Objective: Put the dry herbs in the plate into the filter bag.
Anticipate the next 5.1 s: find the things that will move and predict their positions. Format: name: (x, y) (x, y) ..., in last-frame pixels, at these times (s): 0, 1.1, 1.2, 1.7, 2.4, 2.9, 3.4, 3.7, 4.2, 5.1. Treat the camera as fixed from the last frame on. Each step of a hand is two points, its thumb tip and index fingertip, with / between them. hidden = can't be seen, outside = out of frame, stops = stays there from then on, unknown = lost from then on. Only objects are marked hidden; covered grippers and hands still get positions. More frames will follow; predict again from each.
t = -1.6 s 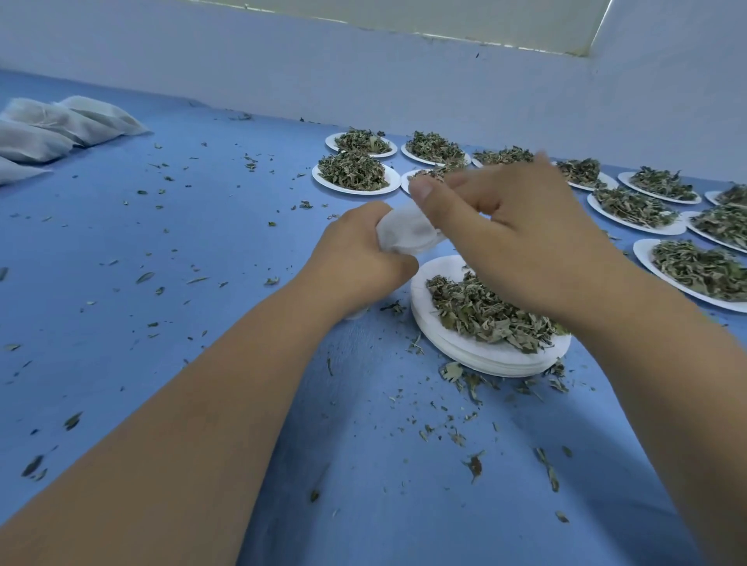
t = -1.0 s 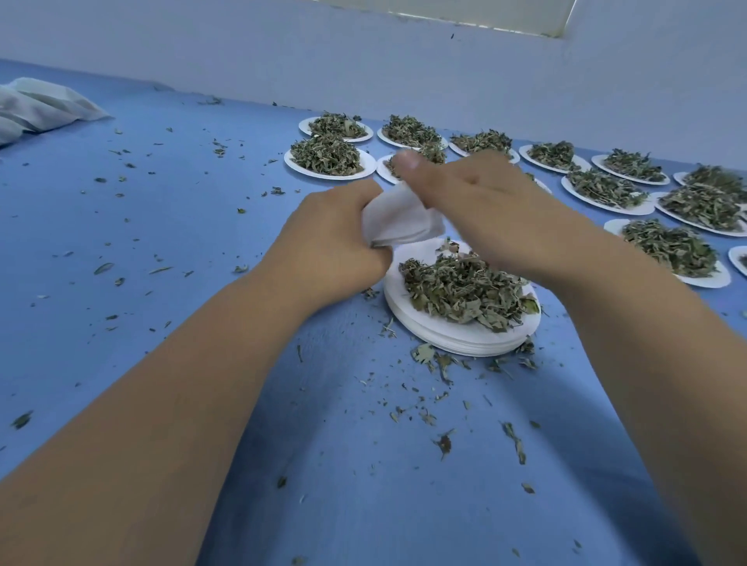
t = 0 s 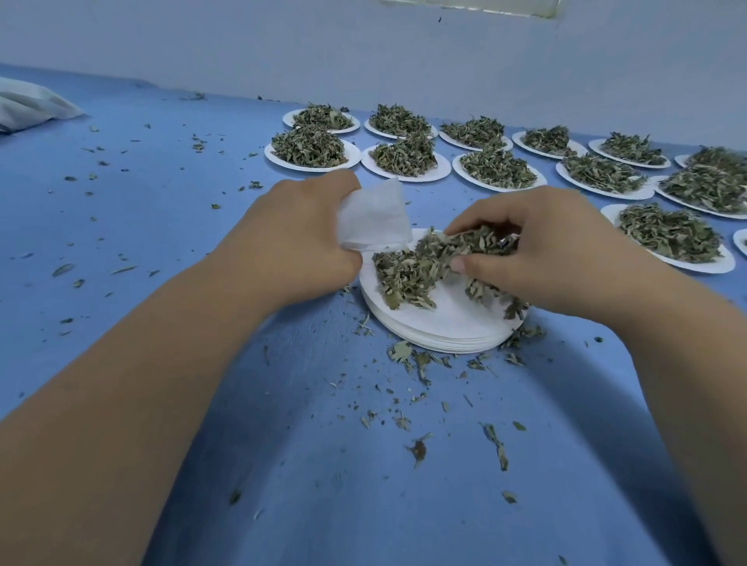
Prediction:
white filter bag: (370, 217) (407, 237) (414, 246) (398, 232) (399, 220) (425, 200) (418, 201) (431, 212) (417, 192) (407, 223)
bunch of dry herbs: (449, 261) (459, 251) (455, 252) (431, 250) (427, 255) (433, 257) (433, 256) (441, 263) (432, 251) (427, 271)
left hand: (351, 248)/(351, 216) (369, 250)/(378, 231) (381, 261)/(389, 239) (378, 231)/(381, 229) (392, 248)/(427, 180) (419, 218)/(409, 215) (418, 223)/(396, 199) (430, 239)/(401, 212) (400, 208)/(392, 197) (401, 218)/(397, 194)
right hand: (452, 259)/(443, 236) (433, 233)/(434, 210) (438, 236)/(448, 212) (425, 225)/(410, 212) (415, 220)/(422, 186) (423, 210)/(433, 199) (425, 211)/(440, 201) (444, 225)/(458, 211) (429, 203)/(449, 204) (424, 237)/(433, 224)

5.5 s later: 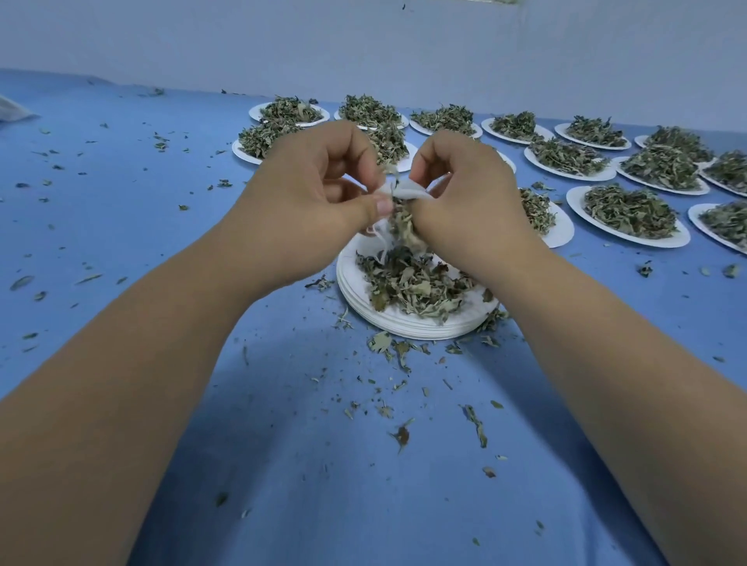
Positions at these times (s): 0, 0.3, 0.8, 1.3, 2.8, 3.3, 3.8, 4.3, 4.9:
white filter bag: (394, 212) (377, 209) (366, 214) (365, 216) (350, 221) (329, 175) (303, 164) (370, 217) (387, 231)
bunch of dry herbs: (411, 271) (409, 278) (402, 271) (400, 262) (430, 264) (448, 209) (479, 200) (438, 215) (440, 234)
left hand: (382, 209)/(372, 190) (354, 180)/(350, 170) (338, 184)/(372, 183) (337, 194)/(384, 168) (333, 265)/(378, 162) (313, 200)/(317, 185) (280, 197)/(286, 170) (332, 232)/(339, 198) (368, 245)/(362, 220)
right hand: (411, 200)/(412, 186) (429, 193)/(403, 166) (380, 261)/(369, 263) (369, 278)/(367, 241) (424, 285)/(404, 247) (434, 230)/(426, 201) (465, 209)/(456, 180) (416, 231)/(403, 199) (418, 230)/(404, 211)

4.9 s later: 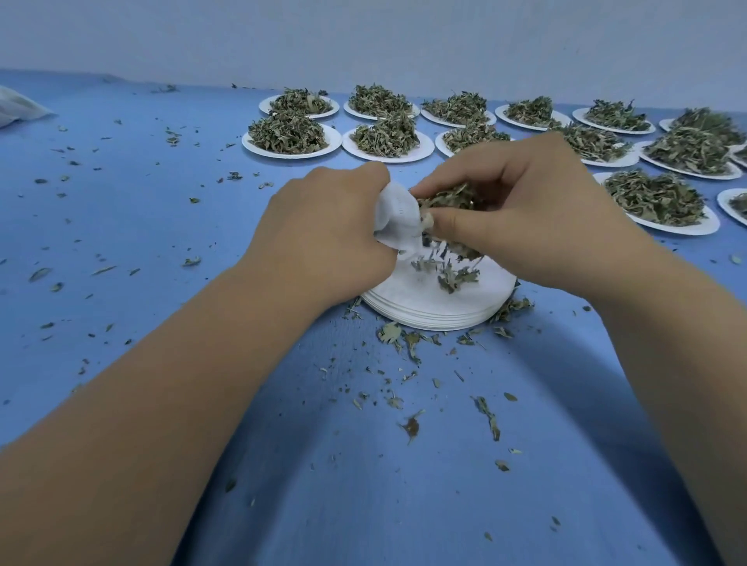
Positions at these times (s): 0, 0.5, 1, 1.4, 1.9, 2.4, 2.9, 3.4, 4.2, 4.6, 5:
white filter bag: (396, 219) (405, 225) (407, 230) (406, 233) (406, 215) (431, 214) (397, 211) (385, 200) (405, 193) (387, 193) (389, 201)
bunch of dry herbs: (449, 219) (433, 238) (433, 253) (431, 260) (427, 269) stops
left hand: (376, 234)/(370, 208) (400, 247)/(393, 216) (396, 247)/(398, 219) (397, 248)/(428, 205) (422, 203)/(403, 190) (421, 217)/(409, 186) (387, 191)/(382, 177) (372, 191)/(387, 171) (415, 167)/(414, 203) (378, 183)/(402, 163) (370, 183)/(397, 170)
right hand: (427, 217)/(413, 197) (422, 222)/(407, 211) (422, 239)/(405, 229) (409, 219)/(409, 184) (414, 208)/(404, 179) (421, 213)/(420, 198) (402, 197)/(409, 186) (409, 196)/(419, 176) (414, 186)/(407, 189) (430, 186)/(393, 184) (404, 202)/(392, 173)

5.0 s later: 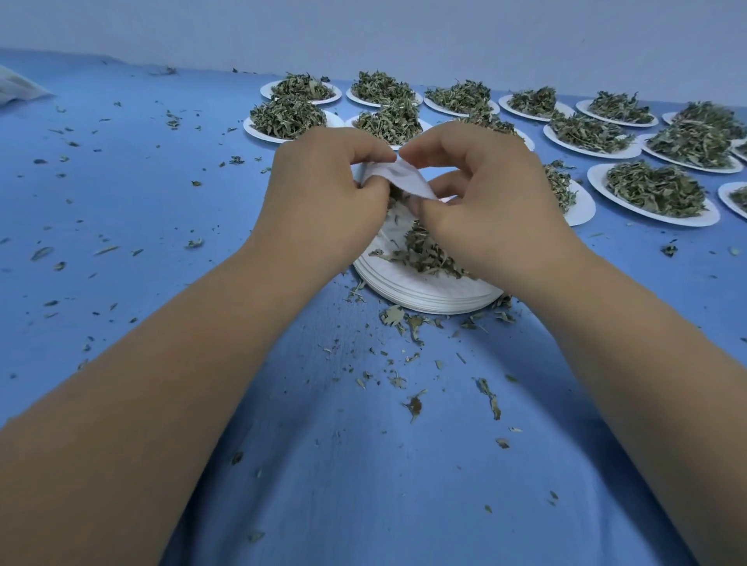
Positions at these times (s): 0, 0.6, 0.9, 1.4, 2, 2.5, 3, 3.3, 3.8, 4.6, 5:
white filter bag: (394, 184) (394, 190) (397, 198) (389, 202) (393, 197) (412, 208) (390, 187) (357, 168) (358, 159) (345, 159) (335, 151)
left hand: (375, 166)/(403, 154) (386, 202)/(404, 164) (397, 181)/(388, 168) (380, 172)/(397, 169) (377, 166)/(382, 173) (413, 199)/(419, 154) (388, 167)/(398, 136) (345, 139)/(356, 113) (355, 144)/(368, 111) (338, 175)/(336, 132) (337, 206)/(353, 90)
right hand: (409, 186)/(398, 156) (410, 185)/(414, 156) (413, 212)/(396, 168) (415, 193)/(395, 156) (416, 184)/(397, 164) (411, 191)/(428, 162) (390, 162)/(397, 130) (357, 191)/(362, 149) (371, 184)/(376, 180) (360, 177)/(360, 162) (350, 139)/(350, 142)

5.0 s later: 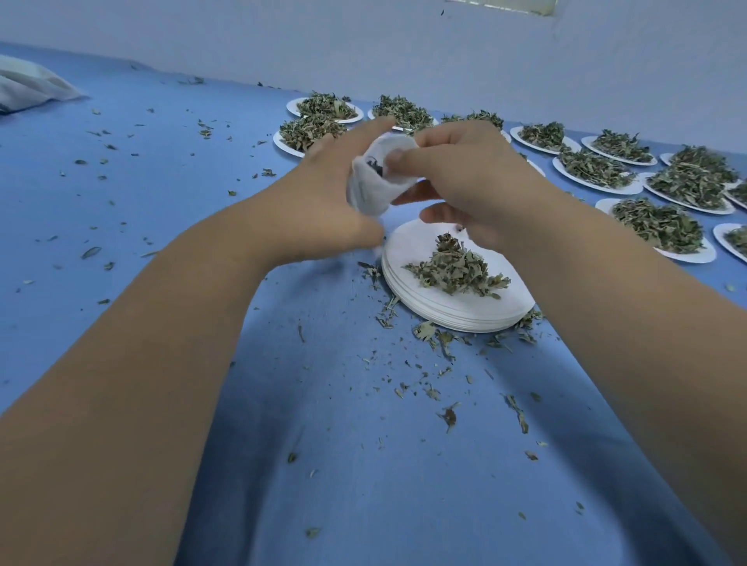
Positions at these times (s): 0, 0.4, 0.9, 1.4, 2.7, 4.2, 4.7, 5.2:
white filter bag: (378, 175) (368, 169) (377, 213) (426, 216) (429, 203) (432, 187) (415, 176) (419, 191)
bunch of dry herbs: (455, 268) (455, 268) (458, 255) (459, 287) (531, 170) (461, 165) (430, 168) hidden
left hand: (380, 226)/(400, 122) (375, 213)/(367, 144) (368, 271)/(383, 219) (397, 244)/(394, 232) (390, 233)/(377, 216) (403, 223)/(379, 221) (397, 222)/(379, 218) (394, 228)/(381, 217)
right hand: (392, 165)/(391, 167) (404, 152)/(392, 158) (423, 260)/(420, 239) (419, 287)/(419, 264) (563, 114)/(558, 137) (448, 146)/(435, 120) (476, 142)/(437, 156) (495, 131)/(440, 167)

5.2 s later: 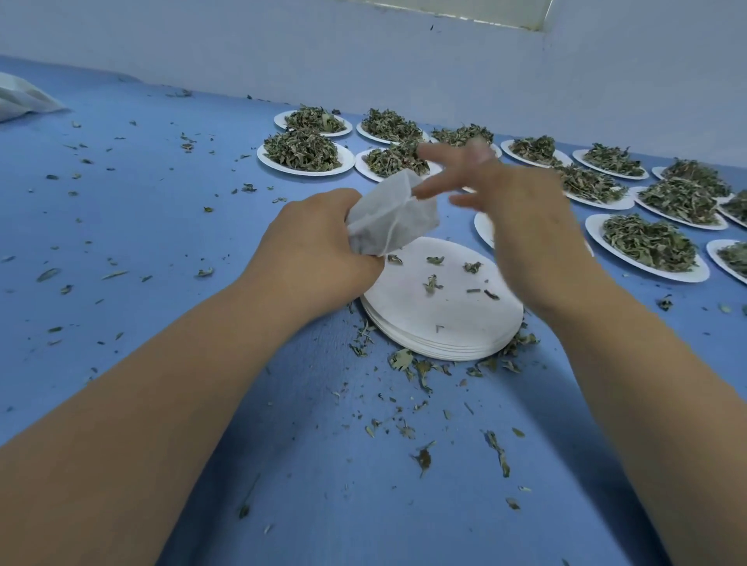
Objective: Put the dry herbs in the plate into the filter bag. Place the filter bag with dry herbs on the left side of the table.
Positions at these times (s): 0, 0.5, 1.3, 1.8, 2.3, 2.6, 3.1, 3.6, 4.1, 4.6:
white filter bag: (388, 216) (382, 222) (383, 225) (390, 230) (211, 136) outside outside outside outside hidden
left hand: (373, 248)/(359, 237) (368, 251)/(351, 244) (365, 251)/(350, 247) (366, 256)/(348, 250) (257, 114)/(254, 130) outside outside outside (236, 144)/(241, 135) (244, 121)/(250, 131)
right hand: (470, 151)/(415, 187) (410, 272)/(400, 265) (430, 209)/(414, 200) (464, 208)/(442, 179) (212, 200)/(233, 138) outside outside (21, 98)/(34, 73) (337, 181)/(345, 117) (318, 181)/(324, 110)

